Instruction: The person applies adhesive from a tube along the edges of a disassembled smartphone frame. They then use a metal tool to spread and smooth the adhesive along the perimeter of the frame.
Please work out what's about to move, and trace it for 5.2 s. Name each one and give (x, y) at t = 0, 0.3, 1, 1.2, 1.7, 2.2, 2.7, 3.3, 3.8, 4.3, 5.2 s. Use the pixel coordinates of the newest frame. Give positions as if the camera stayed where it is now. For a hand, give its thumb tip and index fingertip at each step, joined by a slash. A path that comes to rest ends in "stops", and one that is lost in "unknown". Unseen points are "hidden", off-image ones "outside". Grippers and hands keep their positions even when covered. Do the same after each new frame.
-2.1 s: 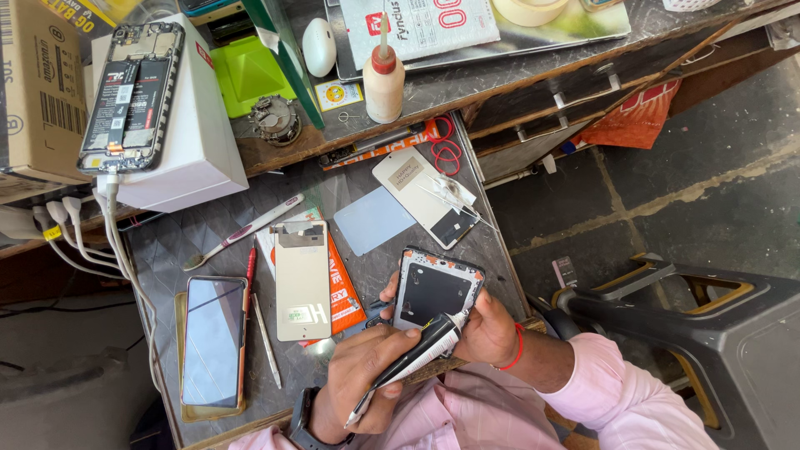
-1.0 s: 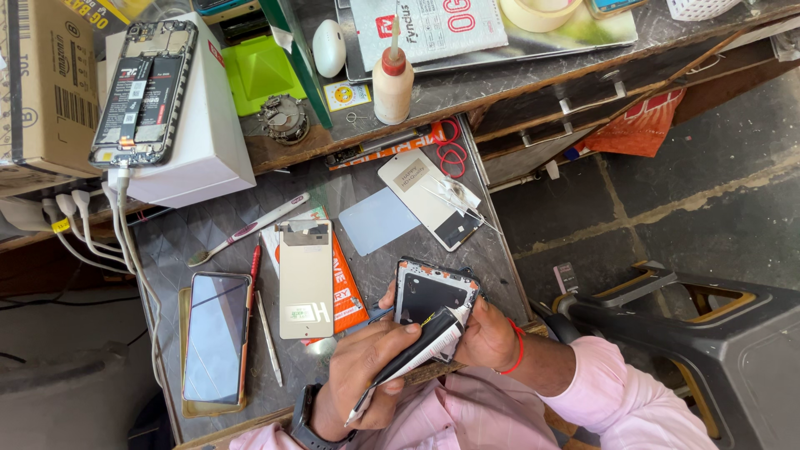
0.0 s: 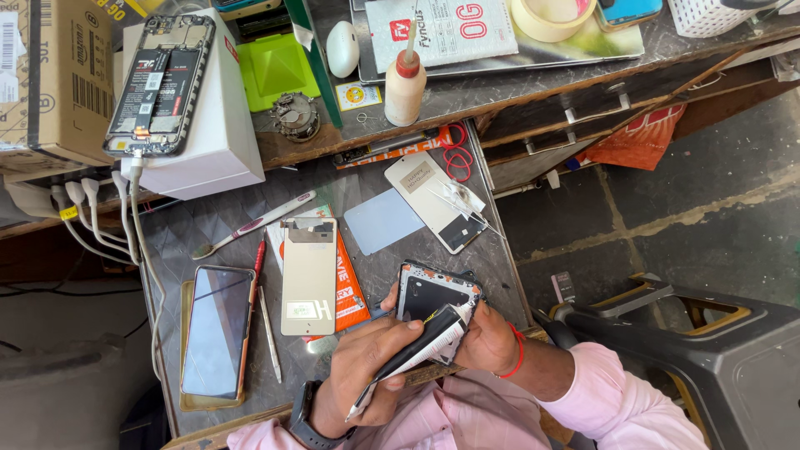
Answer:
black glue tube: (420, 346) (420, 345) (418, 347) (418, 346) (416, 346) (415, 344) (412, 342) (408, 341) (406, 339) (405, 337) (417, 356)
left hand: (402, 363)/(413, 324) (401, 364)/(412, 324) (401, 362)/(410, 324) (400, 363)/(409, 324) (401, 365)/(407, 324) (400, 362)/(404, 323) (395, 361)/(401, 320) (390, 358)/(398, 318) (390, 359)/(396, 318) (387, 354)/(394, 315) (405, 382)/(412, 334)

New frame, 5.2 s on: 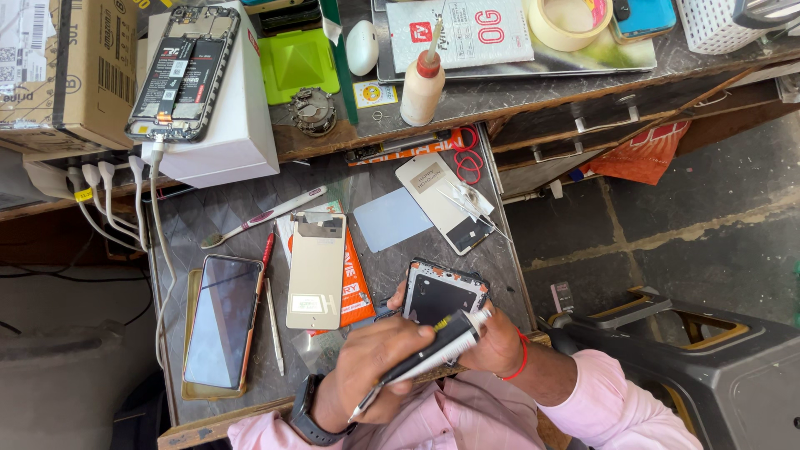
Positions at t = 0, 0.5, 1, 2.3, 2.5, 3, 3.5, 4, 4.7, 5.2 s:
smartphone frame with black centre: (442, 307) (445, 303) (446, 301) (446, 311) (446, 311) (444, 312) (444, 313) (444, 313) (461, 306) (501, 334)
black glue tube: (428, 352) (312, 342) (338, 325) (407, 319) (409, 318) (413, 319) (417, 321) (420, 320) (270, 315) (443, 308)
left hand: (415, 378)/(423, 331) (269, 336)/(315, 317) (308, 329)/(353, 292) (407, 338)/(395, 297) (409, 337)/(399, 296) (416, 344)/(404, 295) (419, 347)/(410, 300) (420, 342)/(414, 299) (262, 352)/(261, 299) (420, 352)/(430, 313)
right hand: (489, 298)/(410, 278) (493, 264)/(417, 254) (494, 260)/(420, 249) (492, 281)/(423, 263) (493, 281)/(422, 265) (491, 281)/(418, 268) (491, 284)/(423, 268) (491, 283)/(421, 270) (538, 275)/(423, 270) (609, 323)/(481, 295)

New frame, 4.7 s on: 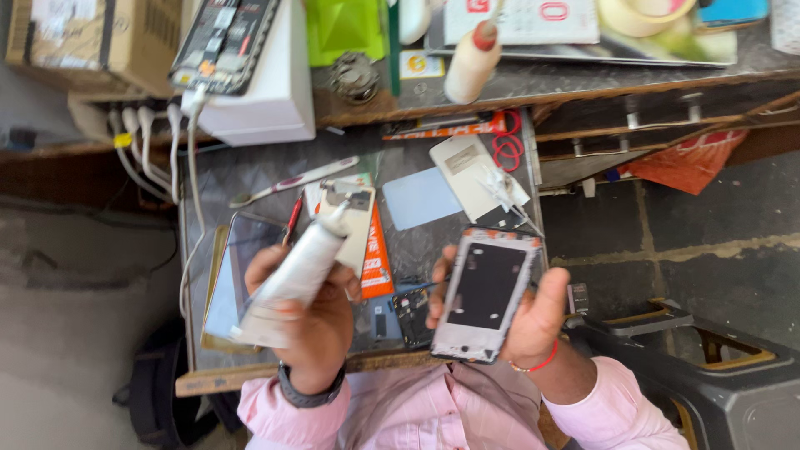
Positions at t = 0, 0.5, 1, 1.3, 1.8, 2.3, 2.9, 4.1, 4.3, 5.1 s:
smartphone frame with black centre: (485, 295) (520, 329) (512, 325) (503, 327) (489, 352) (486, 350) (485, 348) (476, 350) (481, 348) (515, 319)
black glue tube: (294, 278) (454, 299) (453, 306) (446, 314) (431, 342) (424, 340) (423, 338) (416, 344) (418, 341) (440, 270)
small black glue cap: hidden hidden hidden hidden (425, 251) (435, 269) (434, 269) (423, 285) (429, 266) (447, 205)
left hand: (283, 313)/(285, 261) (436, 335)/(454, 297) (393, 281)/(403, 275) (401, 281)/(406, 276) (427, 260)/(432, 247) (436, 273)/(451, 274) (437, 273)/(449, 276) (432, 293)/(428, 284) (434, 298)/(446, 290) (444, 223)/(430, 189)
right hand: (571, 274)/(450, 253) (634, 332)/(505, 287) (611, 321)/(479, 281) (595, 318)/(459, 301) (565, 328)/(434, 327) (560, 322)/(437, 339) (558, 321)/(434, 337) (545, 323)/(435, 342) (549, 319)/(433, 325) (600, 310)/(476, 269)

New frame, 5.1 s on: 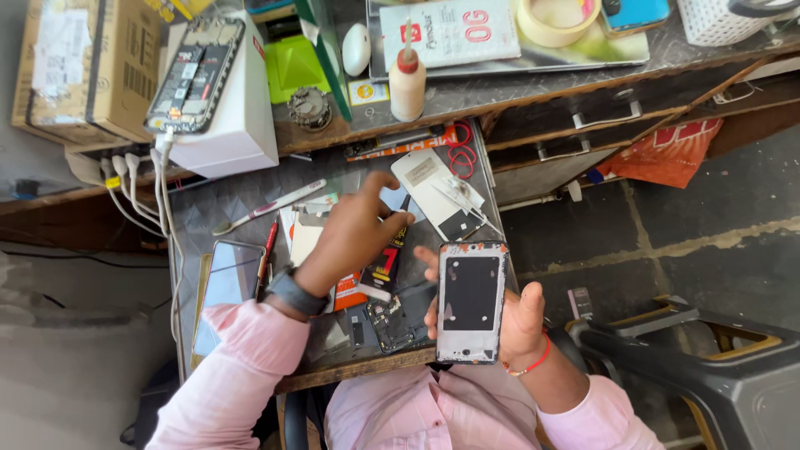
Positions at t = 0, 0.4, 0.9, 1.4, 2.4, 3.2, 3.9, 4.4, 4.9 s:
smartphone frame with black centre: (471, 302) (481, 298) (482, 297) (482, 298) (483, 283) stops
black glue tube: (385, 259) (389, 213) stops
small black glue cap: (405, 204) (400, 196) (395, 186) stops
metal tweezers: (472, 210) (472, 210) (497, 225) (494, 202) (394, 253) (458, 305) (473, 305) (484, 311) (483, 311)
left hand: (405, 221)/(390, 191) (457, 224)/(471, 203) (488, 228)/(490, 223) (495, 206)/(495, 197) (408, 255)/(406, 241) (480, 285)/(468, 274) (494, 289)/(487, 275) (504, 293)/(501, 277) (492, 305)/(502, 286)
right hand: (545, 284)/(435, 261) (565, 270)/(454, 254) (566, 265)/(451, 255) (562, 264)/(447, 260) (561, 266)/(467, 234) (556, 279)/(462, 242) (554, 284)/(464, 247) (557, 284)/(464, 246) (564, 285)/(457, 256)

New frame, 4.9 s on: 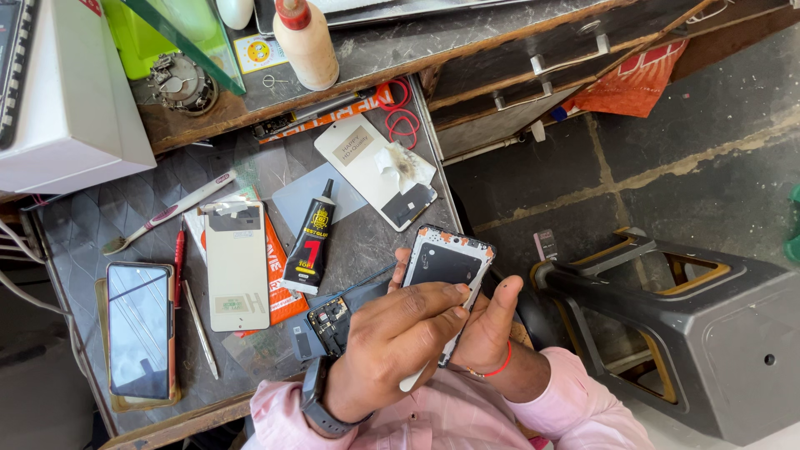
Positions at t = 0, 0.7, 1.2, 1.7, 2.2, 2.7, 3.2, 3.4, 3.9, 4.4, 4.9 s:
smartphone frame with black centre: (444, 283) (445, 289) (442, 289) (442, 290) (441, 290) (441, 289) (441, 290) (441, 291) (449, 294) (454, 286) (461, 281)
metal tweezers: (444, 328) (425, 327) (437, 330) (438, 325) (436, 326) (437, 327) (435, 326) (436, 331) (435, 358) (426, 395) (422, 410)
left hand: (451, 329)/(459, 312) (432, 320)/(435, 311) (453, 319)/(448, 317) (450, 319)/(452, 310) (446, 315)/(449, 311) (448, 314)/(449, 310) (445, 315)/(448, 313) (451, 315)/(451, 312) (443, 359)/(456, 338) (436, 402)/(441, 382) (421, 431)/(429, 407)
right hand: (533, 281)/(415, 256) (529, 274)/(425, 255) (530, 280)/(421, 254) (529, 285)/(432, 259) (527, 283)/(427, 259) (528, 284)/(431, 257) (527, 285)/(427, 257) (528, 284)/(427, 259) (540, 278)/(414, 260) (552, 278)/(422, 242) (561, 274)/(430, 242)

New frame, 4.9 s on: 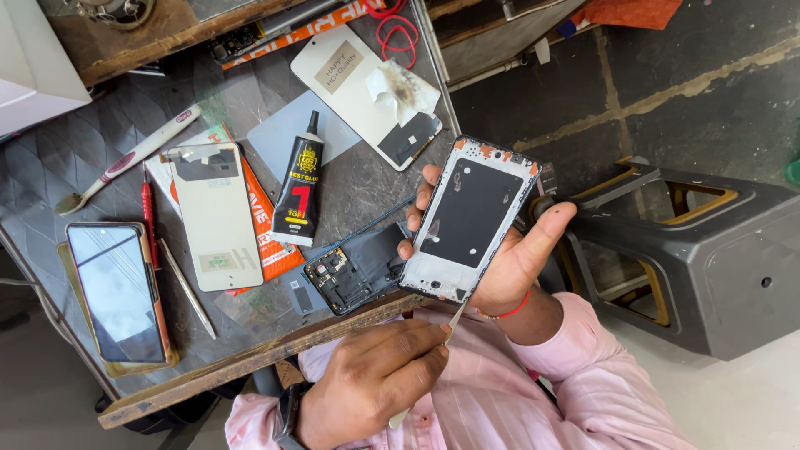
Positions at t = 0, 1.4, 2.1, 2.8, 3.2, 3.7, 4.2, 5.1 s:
smartphone frame with black centre: (469, 220) (487, 207) (484, 207) (484, 220) stops
metal tweezers: (431, 356) hidden (336, 358) (404, 370) (405, 357) (396, 351) (372, 340) (367, 339)
left hand: (431, 377)/(439, 353) (382, 392)/(375, 380) (352, 351)/(347, 353) (424, 354)/(409, 362) (424, 342)/(409, 347) (412, 335)/(399, 339) (390, 322)/(372, 329) (381, 321)/(368, 325)
right hand: (580, 206)/(433, 177) (596, 211)/(471, 167) (592, 202)/(468, 167) (598, 250)/(462, 182) (596, 252)/(460, 182) (597, 251)/(458, 182) (595, 251)/(456, 187) (593, 250)/(456, 189)

